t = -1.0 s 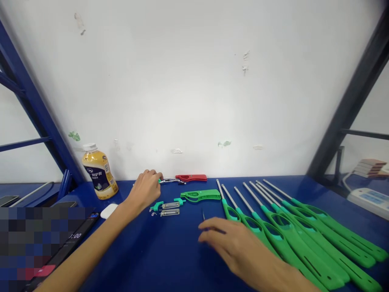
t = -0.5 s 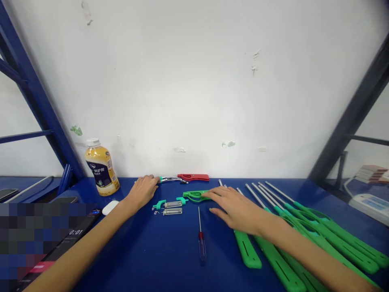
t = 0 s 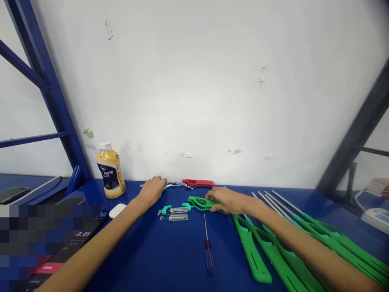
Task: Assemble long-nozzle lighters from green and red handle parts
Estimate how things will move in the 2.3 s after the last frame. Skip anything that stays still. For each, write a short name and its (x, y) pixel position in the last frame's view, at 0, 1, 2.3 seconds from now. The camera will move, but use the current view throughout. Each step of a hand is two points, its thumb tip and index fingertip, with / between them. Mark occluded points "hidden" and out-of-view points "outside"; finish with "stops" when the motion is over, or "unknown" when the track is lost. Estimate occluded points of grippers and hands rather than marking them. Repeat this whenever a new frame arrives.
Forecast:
metal lighter nozzle with teal collar and wires: (165, 186) (160, 185) (167, 226)
green handle half with ribbed interior: (208, 205) (198, 289) (203, 267)
green handle cover half with sticker: (208, 202) (195, 284) (202, 228)
left hand: (167, 192)/(166, 184) (158, 188)/(162, 183) (158, 228)/(175, 223)
right hand: (210, 211)/(206, 201) outside (210, 277)/(206, 262)

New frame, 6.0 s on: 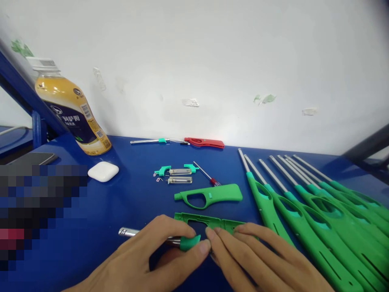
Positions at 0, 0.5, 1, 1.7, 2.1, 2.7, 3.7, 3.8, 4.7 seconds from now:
metal lighter nozzle with teal collar and wires: hidden (182, 231) (174, 220) (171, 222) (167, 220) (165, 224) (165, 223) (164, 220) (166, 224)
right hand: (227, 259)/(205, 244) (225, 249)/(210, 220) (226, 237)/(216, 210) (224, 238)/(216, 208) (223, 232)/(215, 215) (231, 229)/(222, 232) (227, 231)/(217, 234) (228, 232)/(218, 235) (231, 234)/(220, 236)

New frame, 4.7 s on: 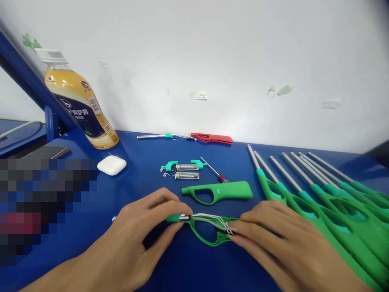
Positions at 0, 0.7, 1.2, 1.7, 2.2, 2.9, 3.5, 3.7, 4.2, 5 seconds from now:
left hand: (180, 219)/(201, 213) (175, 214)/(199, 206) (177, 218)/(197, 213) (177, 215)/(195, 213) (174, 218)/(197, 207) (176, 217)/(197, 214) (177, 216)/(198, 218) (176, 216)/(197, 220) (177, 214)/(192, 222) (175, 215)/(200, 218)

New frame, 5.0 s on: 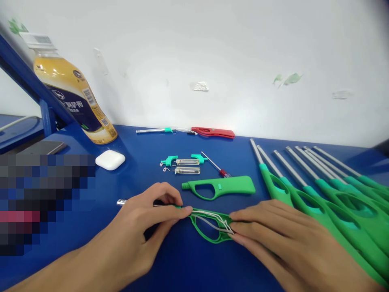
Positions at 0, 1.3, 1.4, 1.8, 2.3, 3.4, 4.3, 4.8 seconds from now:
metal lighter nozzle with teal collar and wires: (173, 207) (172, 207) (172, 207) (172, 207) (173, 208) (175, 210) (168, 216) (168, 217)
green handle half with ribbed interior: (226, 225) (226, 227) (226, 227) (226, 227) (226, 227) (226, 229) (229, 234) (230, 233)
teal plastic trigger: (170, 160) (170, 160) (170, 160) (170, 160) (170, 160) (170, 160) (170, 160) (167, 146)
left hand: (175, 210)/(201, 214) (164, 206)/(192, 217) (165, 206)/(190, 215) (169, 207)/(190, 217) (168, 210)/(189, 219) (170, 215)/(200, 222) (169, 164)/(175, 152) (170, 150)/(173, 141)
right hand: (246, 232)/(233, 236) (244, 229)/(233, 235) (245, 230)/(232, 235) (244, 230)/(233, 236) (244, 233)/(228, 235) (246, 237)/(232, 238) (250, 240)/(228, 239) (249, 242)/(232, 242)

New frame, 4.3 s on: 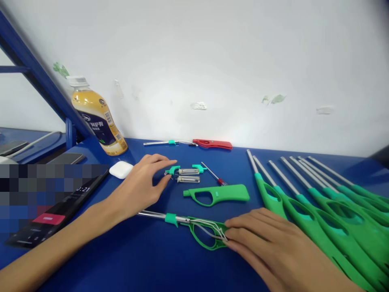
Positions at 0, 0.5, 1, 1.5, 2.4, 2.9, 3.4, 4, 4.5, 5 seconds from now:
teal plastic trigger: (173, 170) (171, 157) (187, 206) (200, 234) (201, 240) (201, 237) (201, 234) (205, 235) (209, 241) (209, 236)
left hand: (173, 173)/(178, 162) (173, 161)/(176, 153) (187, 205)/(187, 204) (187, 229)/(195, 245) (189, 224)/(201, 239) (189, 224)/(202, 238) (186, 221)/(202, 234) (192, 221)/(201, 233) (193, 223)/(204, 238) (188, 224)/(208, 232)
right hand: (238, 237)/(223, 241) (237, 240)/(227, 244) (238, 232)/(229, 241) (235, 230)/(228, 240) (236, 230)/(230, 245) (238, 236)/(232, 248) (235, 241)/(232, 251) (233, 240)/(226, 246) (228, 246)/(227, 253) (232, 245)/(221, 252)

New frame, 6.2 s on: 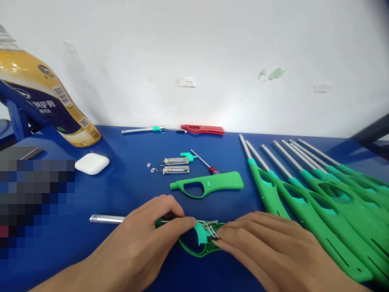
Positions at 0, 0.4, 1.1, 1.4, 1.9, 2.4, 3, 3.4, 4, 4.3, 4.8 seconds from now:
metal lighter nozzle with teal collar and wires: (159, 222) (160, 225) (161, 226) (161, 227) (160, 228) (158, 228) (155, 233) (156, 234) stops
teal plastic trigger: (201, 234) (203, 236) (203, 237) (203, 237) (203, 240) (201, 241) (201, 242) (203, 241) stops
left hand: (170, 222)/(200, 225) (174, 222)/(204, 226) (192, 237)/(202, 234) (195, 237)/(202, 237) (195, 237)/(203, 232) (181, 228)/(197, 232) (168, 228)/(198, 234) (176, 227)/(200, 231) (189, 229)/(189, 241) (192, 226)/(187, 242) (188, 230)/(194, 238)
right hand: (235, 246)/(219, 247) (240, 244)/(221, 246) (227, 242)/(222, 251) (227, 241)/(224, 250) (223, 240)/(223, 253) (222, 242)/(218, 253) (217, 245)/(220, 257) (218, 240)/(223, 251) (218, 238)/(222, 254) (225, 244)/(223, 253) (231, 231)/(215, 239)

